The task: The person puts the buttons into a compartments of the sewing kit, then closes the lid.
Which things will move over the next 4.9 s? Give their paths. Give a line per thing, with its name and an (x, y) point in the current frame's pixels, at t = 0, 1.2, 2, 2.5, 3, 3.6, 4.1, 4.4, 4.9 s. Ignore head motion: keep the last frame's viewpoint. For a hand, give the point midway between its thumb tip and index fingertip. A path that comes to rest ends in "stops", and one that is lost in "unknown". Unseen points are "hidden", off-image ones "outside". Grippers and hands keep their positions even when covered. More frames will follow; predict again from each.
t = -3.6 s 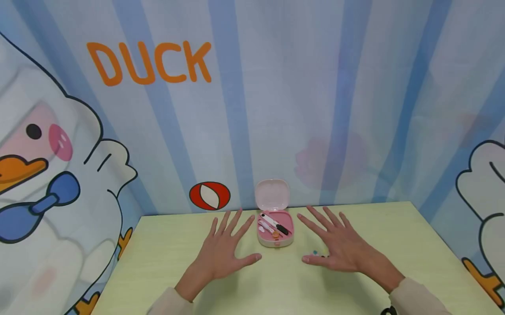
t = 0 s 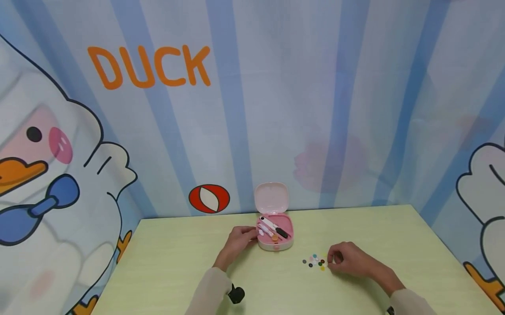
black button: (330, 262) (319, 247) (290, 224) (286, 224) stops
right hand: (321, 257) (313, 239) (287, 218) (283, 217) (289, 213) (315, 232) (316, 247) stops

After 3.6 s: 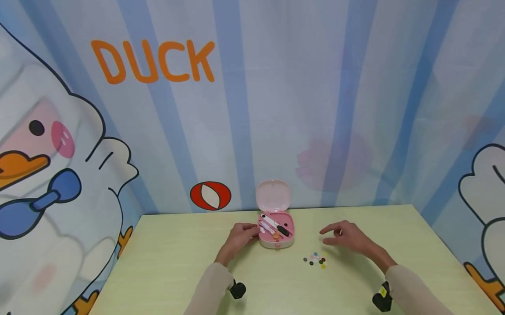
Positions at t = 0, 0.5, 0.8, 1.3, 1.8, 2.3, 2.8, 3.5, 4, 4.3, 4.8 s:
pale yellow button: (325, 254) (325, 254) (325, 253) (326, 255) (329, 254) (322, 251) (309, 242) (292, 225) stops
right hand: (316, 231) (317, 245) (318, 246) (319, 248) (322, 246) (317, 244) (304, 235) (288, 220) (285, 218) (285, 216) (295, 218)

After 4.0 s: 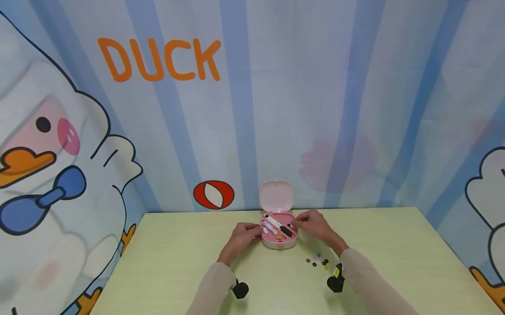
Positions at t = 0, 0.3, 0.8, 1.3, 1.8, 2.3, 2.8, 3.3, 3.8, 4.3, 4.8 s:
right hand: (288, 218) (288, 216) (298, 219) (315, 236) (320, 252) (319, 254) (319, 254) (320, 256) (322, 257) stops

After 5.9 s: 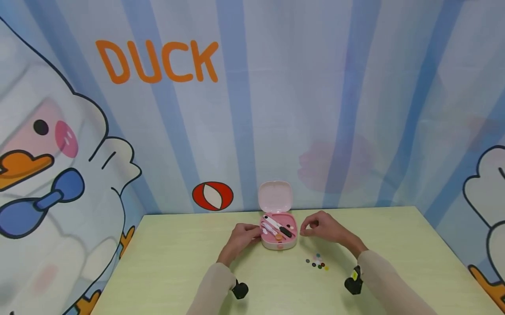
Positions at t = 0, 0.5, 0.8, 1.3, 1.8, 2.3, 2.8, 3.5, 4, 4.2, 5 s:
brown button: (301, 234) (295, 219) (292, 219) stops
right hand: (296, 227) (289, 217) (287, 215) (294, 215) (316, 234) (319, 257) (317, 258) (321, 260) (321, 260) (320, 260) (325, 265)

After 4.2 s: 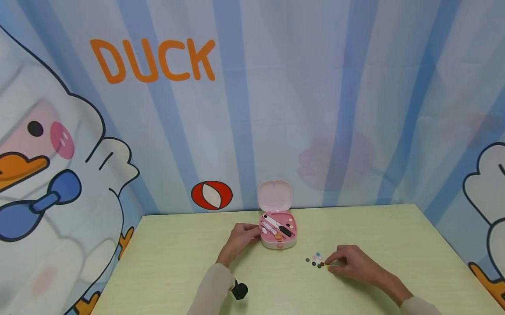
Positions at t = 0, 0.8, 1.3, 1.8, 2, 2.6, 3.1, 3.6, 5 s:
yellow button: (327, 267) (331, 272) (331, 270) (328, 269) (327, 267) (314, 244) (297, 224) (292, 218) (291, 220)
right hand: (320, 259) (324, 264) (324, 263) (321, 261) (320, 257) (308, 238) (292, 221) (287, 214) (312, 235)

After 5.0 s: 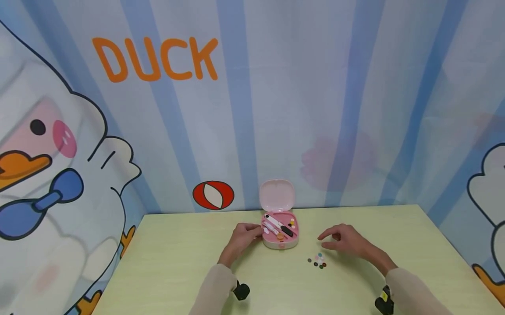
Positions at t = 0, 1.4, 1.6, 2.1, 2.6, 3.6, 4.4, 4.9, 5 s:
blue button: (320, 255) (321, 256) (321, 257) (320, 256) (315, 249) (293, 220) (287, 219) stops
right hand: (314, 236) (315, 251) (316, 252) (314, 251) (309, 243) (289, 216) (284, 210) (295, 210) (298, 212)

